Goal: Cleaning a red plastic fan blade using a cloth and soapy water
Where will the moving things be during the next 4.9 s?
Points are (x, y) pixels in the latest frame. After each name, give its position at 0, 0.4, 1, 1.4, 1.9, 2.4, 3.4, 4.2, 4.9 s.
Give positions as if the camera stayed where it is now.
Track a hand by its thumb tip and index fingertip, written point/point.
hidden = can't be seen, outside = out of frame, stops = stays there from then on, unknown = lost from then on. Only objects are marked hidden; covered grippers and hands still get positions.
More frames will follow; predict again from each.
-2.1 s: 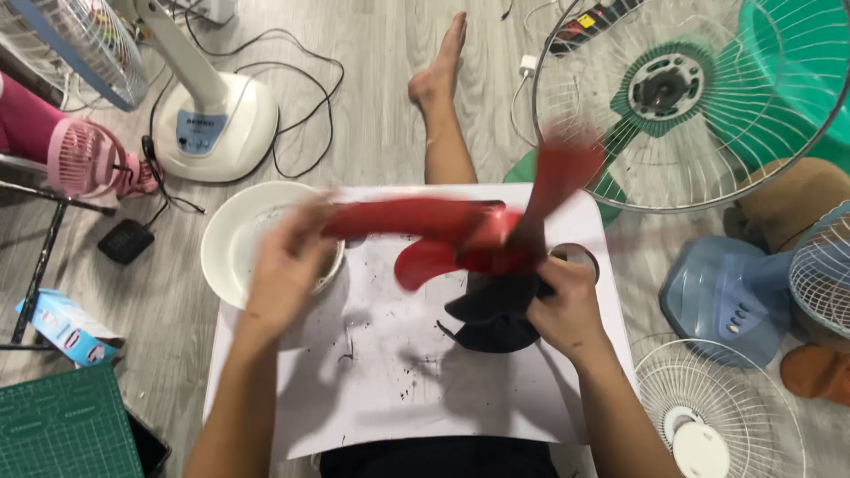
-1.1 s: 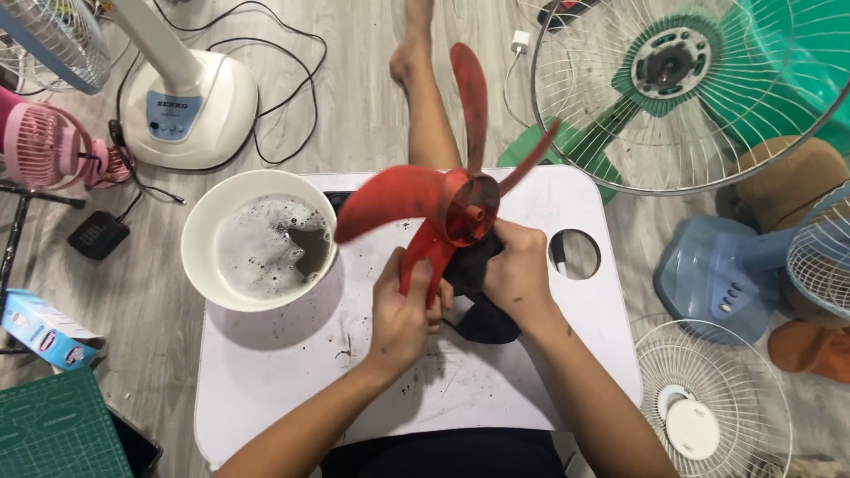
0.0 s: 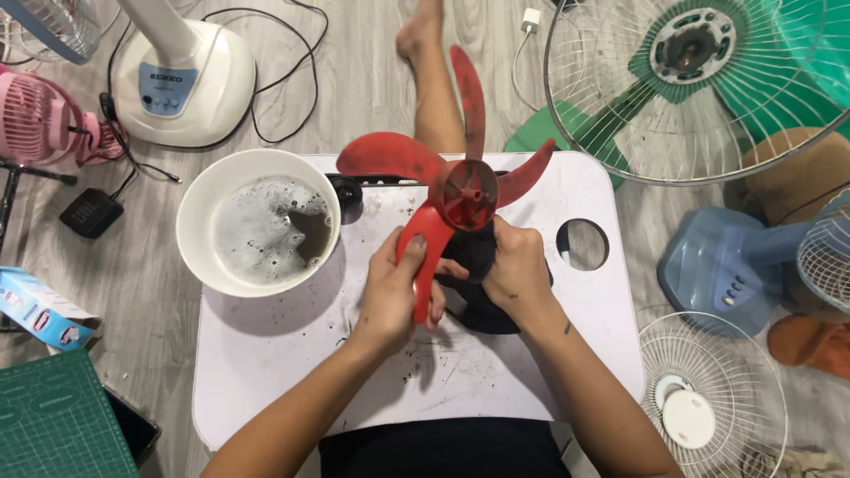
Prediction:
red plastic fan blade: (466, 194) (453, 202) (458, 203) (460, 208) (461, 198) (446, 178) (455, 199) (454, 200) (362, 123)
black cloth: (475, 281) (476, 283) (484, 281) (478, 292) (479, 285) (493, 290) (472, 285) (478, 284) (513, 262)
left hand: (415, 238)/(426, 235) (404, 236)/(421, 235) (408, 240)/(422, 235) (422, 255)/(434, 246) (409, 238)/(421, 236) (377, 216)/(395, 217) (387, 235)/(398, 231) (384, 224)/(400, 224) (309, 185)/(329, 191)
right hand: (464, 240)/(483, 251) (460, 262)/(479, 243) (489, 248)/(489, 254) (488, 252)/(499, 255) (467, 255)/(474, 254) (489, 278)/(476, 257) (445, 271)/(455, 266) (454, 274)/(458, 268) (530, 206)/(533, 211)

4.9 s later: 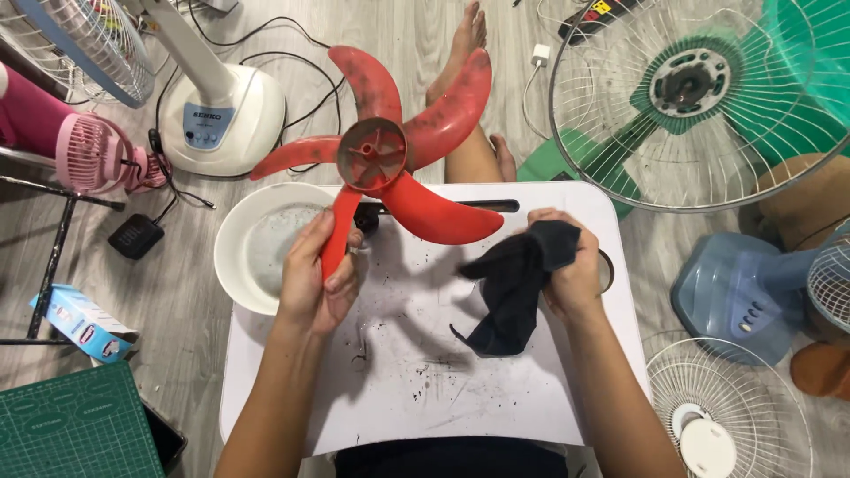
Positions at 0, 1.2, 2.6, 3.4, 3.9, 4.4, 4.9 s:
red plastic fan blade: (372, 154) (464, 223) (467, 225) (465, 220) (457, 214) (477, 222) (498, 233)
black cloth: (515, 283) (484, 303) (485, 306) (497, 327) (533, 272) (528, 305) (482, 284)
left hand: (323, 211)/(341, 216) (412, 263)/(424, 265) (416, 262)/(429, 260) (409, 258)/(424, 260) (409, 273)/(418, 259) (447, 309)/(447, 267) (459, 320)/(457, 282)
right hand: (531, 229)/(534, 234) (471, 270)/(484, 253) (466, 278)/(469, 289) (505, 265)/(493, 272) (589, 229)/(604, 226) (541, 318)/(558, 293) (473, 324)/(470, 290)

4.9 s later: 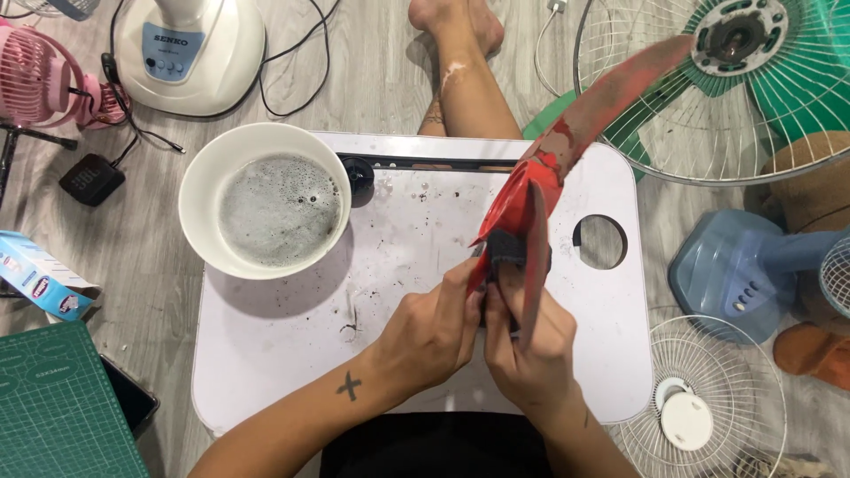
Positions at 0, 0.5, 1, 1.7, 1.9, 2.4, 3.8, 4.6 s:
red plastic fan blade: (529, 199) (499, 173) (502, 184) (507, 183) (523, 197) (518, 200) (525, 201) (499, 195)
black cloth: (506, 255) (512, 264) (518, 271) (562, 263) (518, 271) (511, 277) (543, 254) (553, 275)
left hand: (478, 292)/(479, 252) (457, 273)/(453, 231) (459, 305)/(465, 282) (461, 278)/(461, 236) (478, 296)/(479, 255) (478, 291)/(477, 250) (477, 303)/(485, 264) (448, 277)/(460, 228)
right hand: (492, 298)/(492, 261) (483, 295)/(479, 296) (480, 292)/(474, 291) (579, 296)/(581, 269) (515, 269)/(556, 245) (522, 264)/(541, 234) (507, 276)/(557, 271) (591, 258)/(598, 253)

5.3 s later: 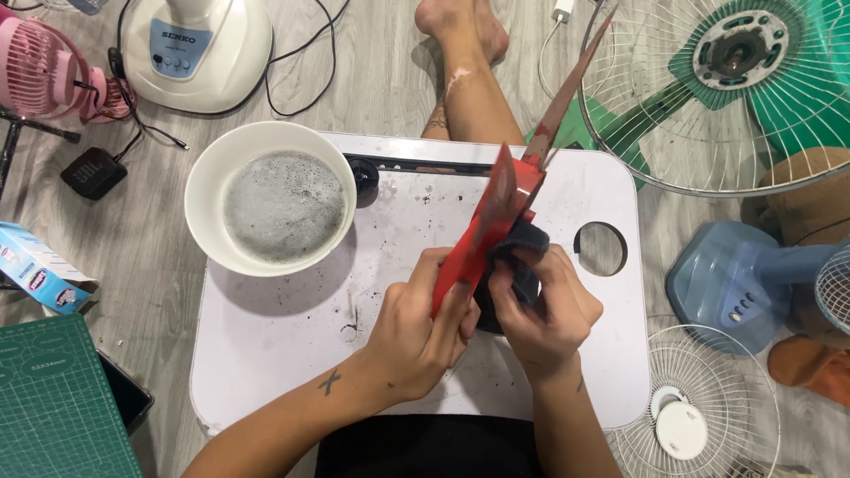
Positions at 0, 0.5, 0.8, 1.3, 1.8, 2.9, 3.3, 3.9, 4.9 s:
red plastic fan blade: (510, 194) (507, 189) (508, 188) (488, 141) (46, 109) (95, 176) (105, 174) (129, 168) (135, 160)
black cloth: (515, 266) (557, 277) (521, 297) (520, 300) (357, 207) (396, 265) (399, 270) (423, 273) (400, 254)
left hand: (466, 285)/(479, 260) (450, 269)/(460, 241) (463, 285)/(479, 238) (442, 260)/(447, 211) (150, 279)/(112, 221) (171, 282)/(144, 256) (176, 279)/(152, 252) (219, 265)/(160, 251) (250, 268)/(168, 232)
right hand: (504, 266)/(515, 249) (586, 282)/(594, 247) (580, 274)/(581, 242) (580, 292)/(570, 267) (359, 238)/(340, 233) (284, 216)/(292, 204) (277, 220)/(270, 188) (298, 194)/(276, 178) (320, 244)/(301, 196)

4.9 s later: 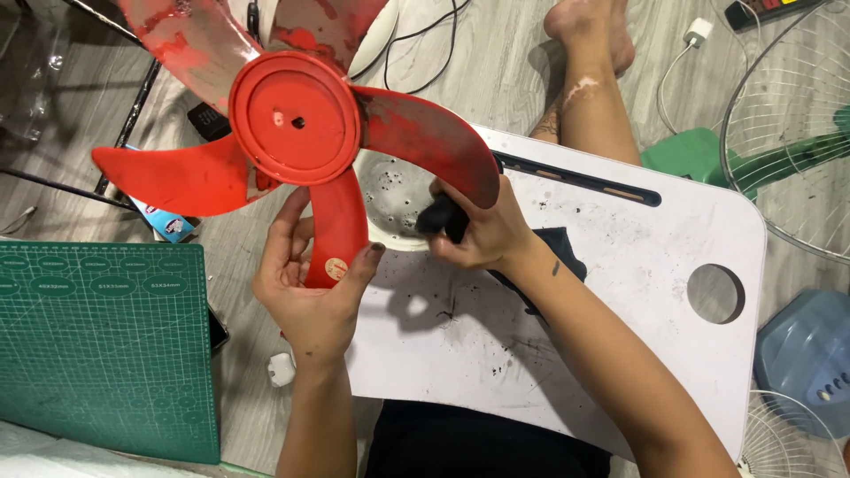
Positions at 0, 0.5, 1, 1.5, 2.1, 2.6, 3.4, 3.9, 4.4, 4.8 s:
red plastic fan blade: (295, 118) (303, 129) (317, 151) (296, 150) (368, 152) (545, 185) (548, 217) (543, 207) (519, 212) (522, 222)
black cloth: (511, 259) (551, 254) (541, 247) (460, 224) (590, 265) (776, 398) (625, 289) (634, 300) (681, 323) (704, 341)
left hand: (377, 246)/(303, 194) (382, 245)/(313, 204) (394, 243)/(300, 203) (393, 237)/(295, 193) (430, 254)/(414, 210) (547, 336)/(563, 283) (554, 339)/(569, 339) (544, 341)/(549, 279) (519, 341)/(535, 292) (521, 328)/(532, 319)
right hand: (427, 231)/(426, 180) (396, 200)/(426, 209) (441, 231)/(424, 214) (446, 225)/(421, 210) (632, 246)/(627, 205) (777, 453)/(828, 459) (610, 291)/(608, 241) (564, 312)/(553, 264) (742, 316)/(780, 283) (819, 354)/(806, 349)

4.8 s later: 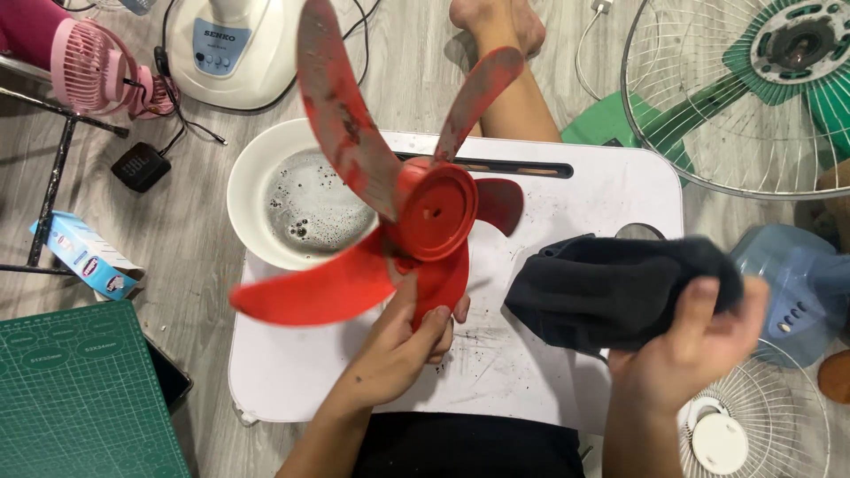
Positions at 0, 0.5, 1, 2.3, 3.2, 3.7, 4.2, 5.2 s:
red plastic fan blade: (430, 210) (474, 216) (459, 224) (447, 217) (544, 188) (517, 234) (495, 174) (500, 181)
black cloth: (614, 292) (512, 286) (510, 295) (485, 327) (542, 285) (531, 303) (562, 298) (574, 240)
left hand: (445, 312)/(459, 301) (464, 342)/(472, 284) (466, 347)/(478, 319) (429, 362)/(427, 290) (481, 290)/(483, 213) (492, 287)/(436, 219) (455, 267)/(470, 246) (486, 279)/(503, 256)
right hand: (709, 284)/(706, 282) (466, 322)/(483, 330) (484, 313)/(487, 322) (404, 423)/(404, 407) (577, 296)/(593, 294) (573, 294)/(596, 273) (662, 311)/(664, 262) (523, 280)/(517, 253)

